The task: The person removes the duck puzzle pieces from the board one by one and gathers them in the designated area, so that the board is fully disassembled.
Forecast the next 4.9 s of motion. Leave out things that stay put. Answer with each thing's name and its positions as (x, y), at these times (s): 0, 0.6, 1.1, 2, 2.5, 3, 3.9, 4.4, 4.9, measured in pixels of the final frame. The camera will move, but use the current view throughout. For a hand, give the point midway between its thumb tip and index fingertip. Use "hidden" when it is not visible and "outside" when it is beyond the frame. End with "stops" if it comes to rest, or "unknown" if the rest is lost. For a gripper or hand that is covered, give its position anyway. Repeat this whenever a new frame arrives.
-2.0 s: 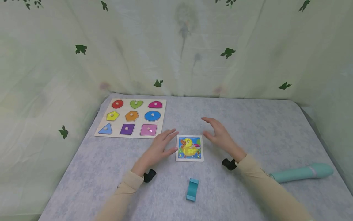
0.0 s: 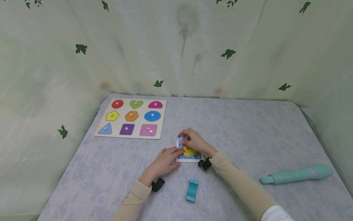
blue puzzle piece with orange beak: (182, 141) (201, 134) (212, 135) stops
duck head puzzle piece: (189, 142) (189, 142) (189, 142) (189, 142) (189, 142) (190, 142) (192, 140) (211, 133) (221, 137)
right hand: (176, 140) (195, 131) (207, 132) (198, 134) (184, 142) (184, 142) (187, 135) (207, 130) (217, 133)

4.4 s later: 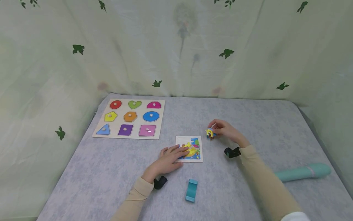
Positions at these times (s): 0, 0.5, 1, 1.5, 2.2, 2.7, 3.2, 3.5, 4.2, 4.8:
duck head puzzle piece: (210, 133) (220, 136) stops
blue and green corner puzzle piece: (195, 141) (195, 141) (195, 141) (195, 141) (195, 143) (205, 140) (229, 138) stops
right hand: (205, 129) (216, 133) (214, 134) (192, 139) (188, 143) (199, 136) (222, 134) (225, 135) (223, 135) (198, 143)

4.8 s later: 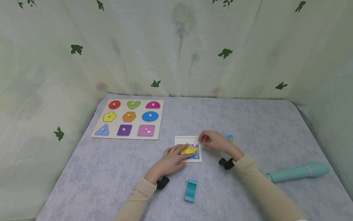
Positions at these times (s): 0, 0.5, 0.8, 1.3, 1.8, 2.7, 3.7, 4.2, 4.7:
pink and yellow duck tail puzzle piece: (195, 148) (195, 148) (196, 148) (197, 148) (223, 147) (229, 147) stops
right hand: (197, 143) (192, 147) (191, 148) (193, 145) (218, 144) (224, 146) (185, 148) stops

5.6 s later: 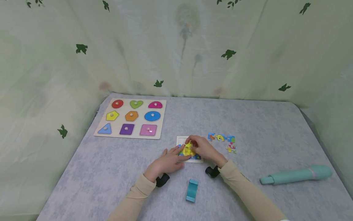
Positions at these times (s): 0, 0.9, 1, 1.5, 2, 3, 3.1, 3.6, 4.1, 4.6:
yellow duck body puzzle piece: (189, 147) (221, 147) stops
blue and yellow duck chest puzzle piece: (181, 149) (181, 149) (181, 149) (181, 149) (181, 149) (182, 147) (182, 147) (195, 145) (210, 145) (211, 145)
right hand: (184, 146) (216, 143) (216, 143) (216, 144) (196, 144) (178, 146) (177, 146) (189, 141) (205, 141) (207, 143)

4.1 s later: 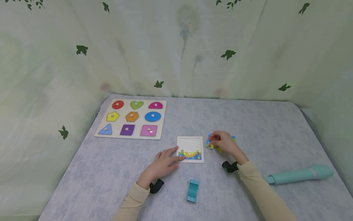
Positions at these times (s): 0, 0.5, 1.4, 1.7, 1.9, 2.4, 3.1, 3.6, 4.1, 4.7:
blue water corner puzzle piece: (197, 156) (197, 156) (197, 156) (198, 156) (197, 155) (203, 154) (231, 157) stops
right hand: (205, 141) (207, 143) (192, 152) (193, 153) (192, 153) (198, 151) (227, 153) (228, 155) (215, 152) (188, 154)

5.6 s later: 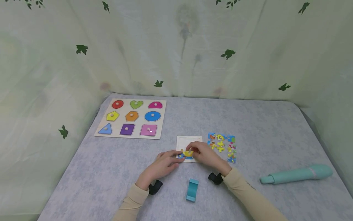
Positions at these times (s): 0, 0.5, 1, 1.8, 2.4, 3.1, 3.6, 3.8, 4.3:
duck belly and water puzzle piece: (188, 155) (208, 154) (220, 156) (220, 156) (221, 156) (221, 156) hidden hidden hidden
blue corner puzzle piece with green tab: (181, 155) (181, 155) (181, 155) (181, 155) (182, 155) (182, 154) (201, 150) (207, 150) (209, 154)
right hand: (185, 152) (204, 151) (215, 153) (206, 151) (181, 151) (178, 151) (197, 145) (203, 145) (206, 150)

